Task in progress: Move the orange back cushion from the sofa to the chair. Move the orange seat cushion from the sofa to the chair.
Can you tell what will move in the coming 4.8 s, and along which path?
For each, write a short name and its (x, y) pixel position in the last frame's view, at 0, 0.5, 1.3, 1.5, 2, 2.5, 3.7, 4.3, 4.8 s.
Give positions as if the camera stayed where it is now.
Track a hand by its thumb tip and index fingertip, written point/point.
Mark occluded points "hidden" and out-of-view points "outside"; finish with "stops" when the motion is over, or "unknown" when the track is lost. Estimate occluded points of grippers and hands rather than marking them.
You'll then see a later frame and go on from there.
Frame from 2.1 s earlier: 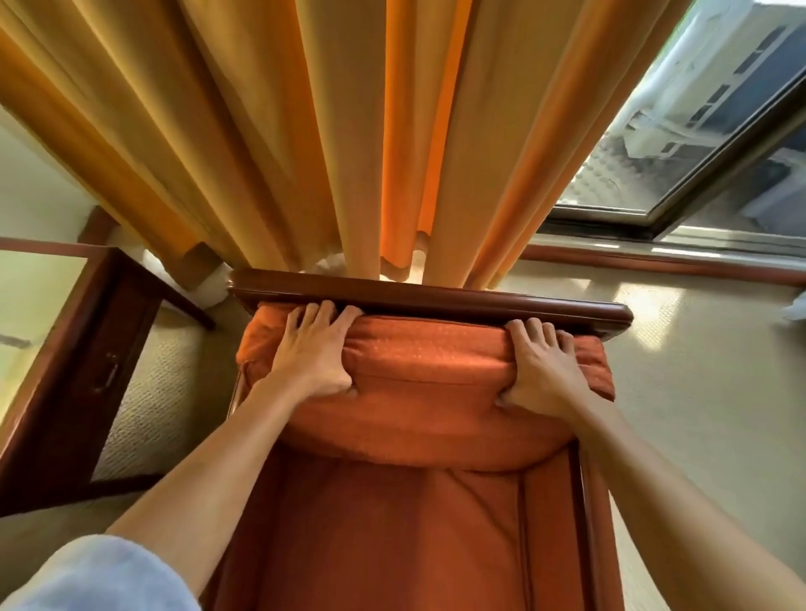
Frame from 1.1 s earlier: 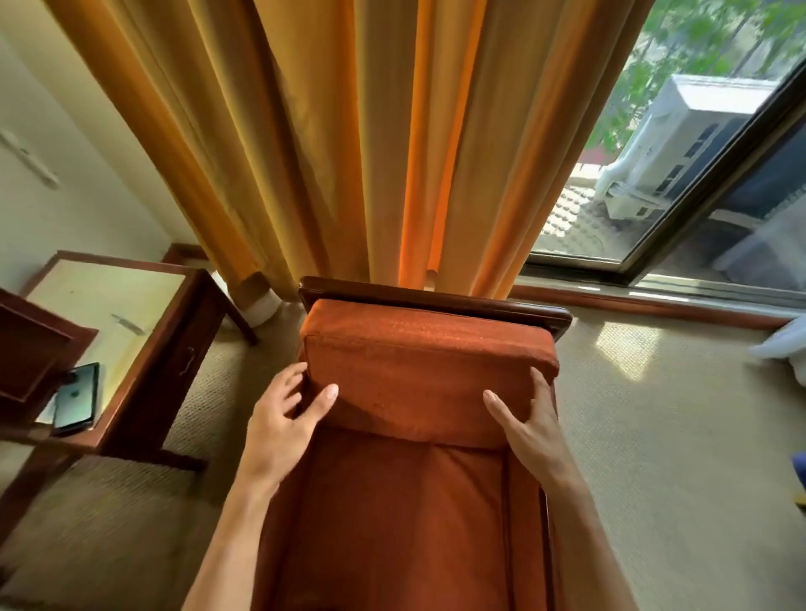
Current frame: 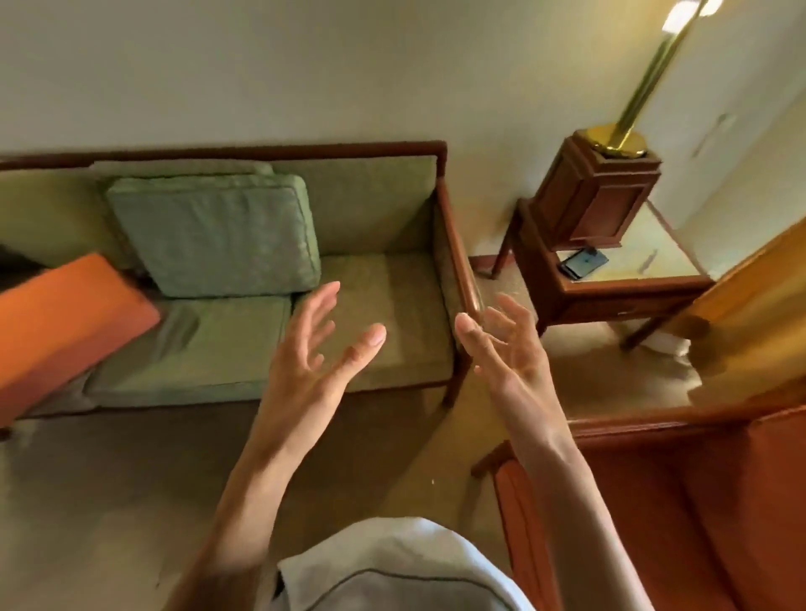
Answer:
orange zippered cushion: (63, 334) (63, 334) (63, 334) (63, 334) (58, 339) (36, 300) outside outside outside
left hand: (377, 333)/(342, 278) outside outside outside outside outside outside outside outside
right hand: (468, 325)/(497, 283) (93, 241)/(156, 218) outside outside (9, 294)/(29, 283) outside/(12, 247) (39, 275)/(38, 230) outside outside

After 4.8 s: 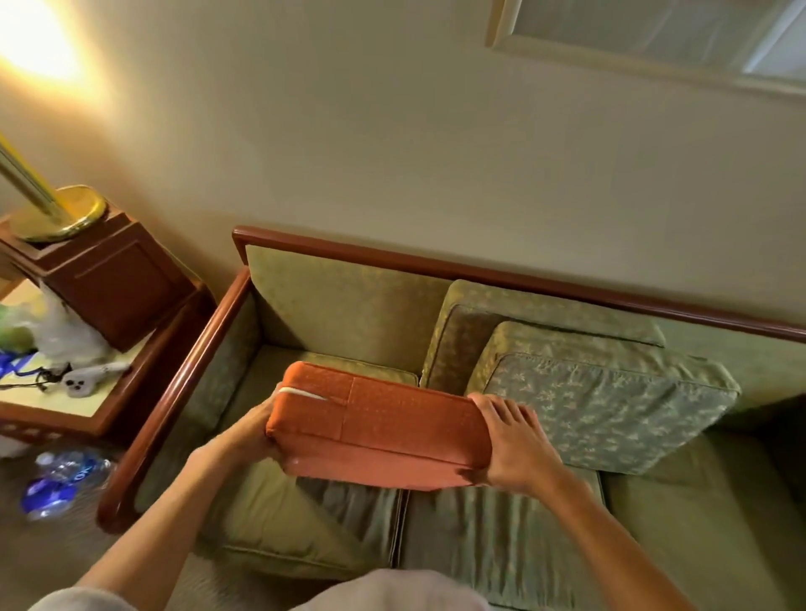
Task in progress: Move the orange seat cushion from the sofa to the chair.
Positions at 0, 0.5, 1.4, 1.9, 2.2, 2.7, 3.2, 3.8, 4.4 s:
orange zippered cushion: (384, 431) (376, 443) (432, 483) (373, 450) (367, 444) (372, 434) (363, 436) (321, 376) (325, 311)
left hand: (307, 472)/(316, 391) (434, 485)/(447, 395) (391, 477)/(406, 373) (267, 446)/(267, 367) (300, 446)/(308, 370) (318, 437)/(327, 370) (313, 436)/(322, 378) (267, 377)/(276, 325) (287, 317)/(288, 275)
right hand: (454, 481)/(468, 389) (480, 503)/(475, 402) (386, 473)/(413, 364) (423, 491)/(434, 413) (417, 479)/(431, 407) (412, 455)/(429, 396) (399, 461)/(419, 405) (364, 389)/(374, 345) (358, 324)/(371, 291)

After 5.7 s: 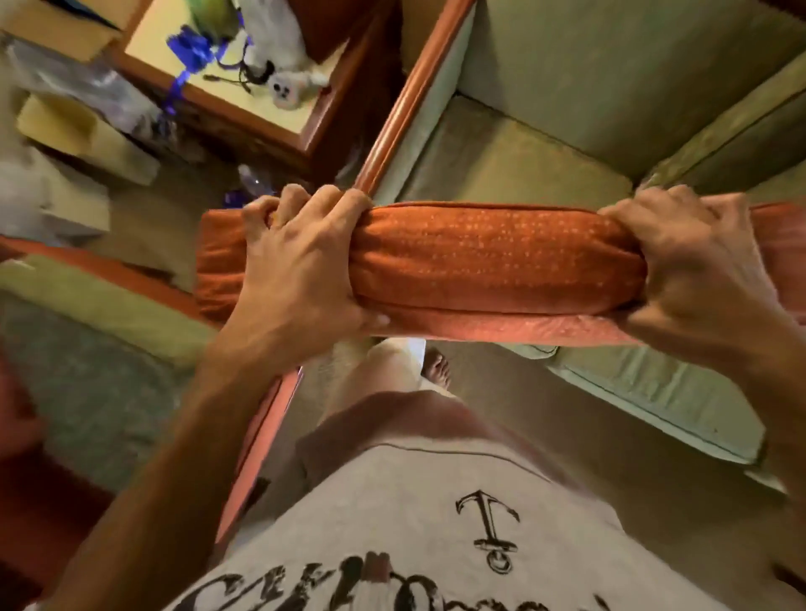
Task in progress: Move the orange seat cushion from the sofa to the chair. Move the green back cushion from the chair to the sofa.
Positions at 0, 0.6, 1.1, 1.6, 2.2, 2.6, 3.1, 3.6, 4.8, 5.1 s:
orange zippered cushion: (497, 275) (130, 496) outside outside outside outside stops
green patterned back cushion: (101, 378) (101, 378) (101, 378) (101, 378) (101, 378) (101, 378) (101, 378) (93, 399) outside outside
left hand: (405, 330)/(370, 222) outside outside outside outside outside outside (49, 442)/(74, 408) outside/(5, 584) outside/(291, 499)

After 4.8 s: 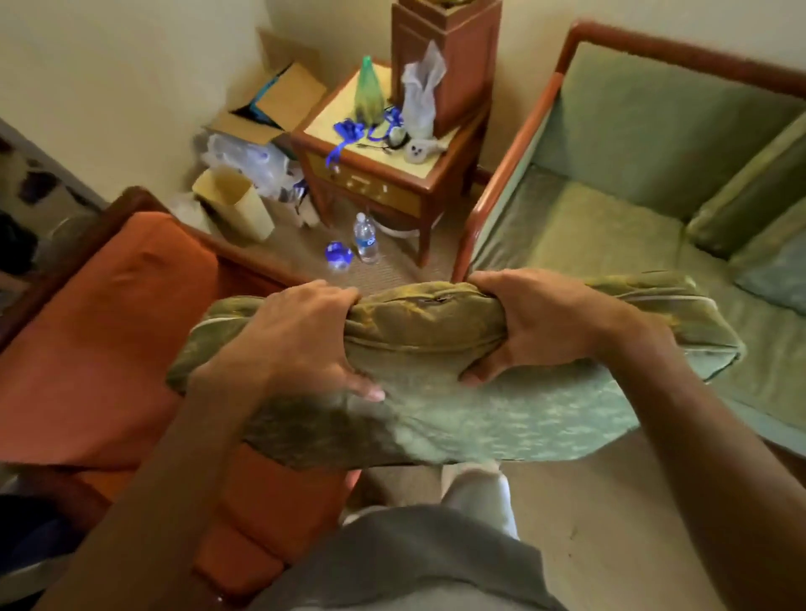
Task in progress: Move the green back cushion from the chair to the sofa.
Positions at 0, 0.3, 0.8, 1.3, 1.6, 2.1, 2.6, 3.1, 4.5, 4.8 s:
green patterned back cushion: (453, 375) (586, 346) (695, 272) (654, 264) (652, 261) (636, 254) outside (694, 210) (696, 235) (681, 236)
left hand: (390, 402)/(363, 320) (620, 321)/(599, 224) (768, 212)/(761, 145) (683, 225)/(691, 168) (679, 216)/(671, 157) outside outside (716, 140)/(715, 69) (674, 182)/(667, 119) (686, 201)/(698, 144)
right hand: (459, 388)/(464, 314) (728, 336)/(731, 267) outside (764, 245)/(794, 193) outside outside outside outside outside outside

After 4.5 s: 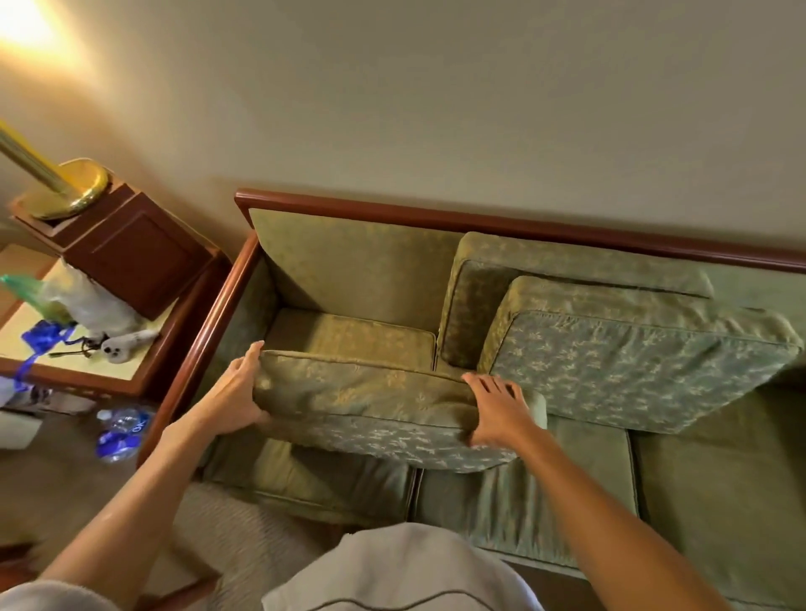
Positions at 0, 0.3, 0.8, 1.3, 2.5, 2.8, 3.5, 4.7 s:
green patterned back cushion: (384, 409) (375, 409) (350, 360) (350, 284) stops
green patterned back cushion: (636, 355) (636, 355) (636, 355) (636, 355) (636, 355) (636, 355) (636, 355) (639, 382)
left hand: (270, 424)/(261, 343) (320, 415)/(322, 343) (280, 341)/(282, 307) (293, 275)/(293, 220) (281, 241)/(277, 204) (374, 254)/(365, 224) (675, 402)/(631, 333) (629, 376)/(611, 314)
right hand: (461, 445)/(465, 369) (440, 442)/(442, 379) (397, 357)/(400, 316) (400, 282)/(404, 230) (410, 263)/(425, 224) (415, 297)/(464, 274) (792, 418)/outside (759, 397)/(746, 353)

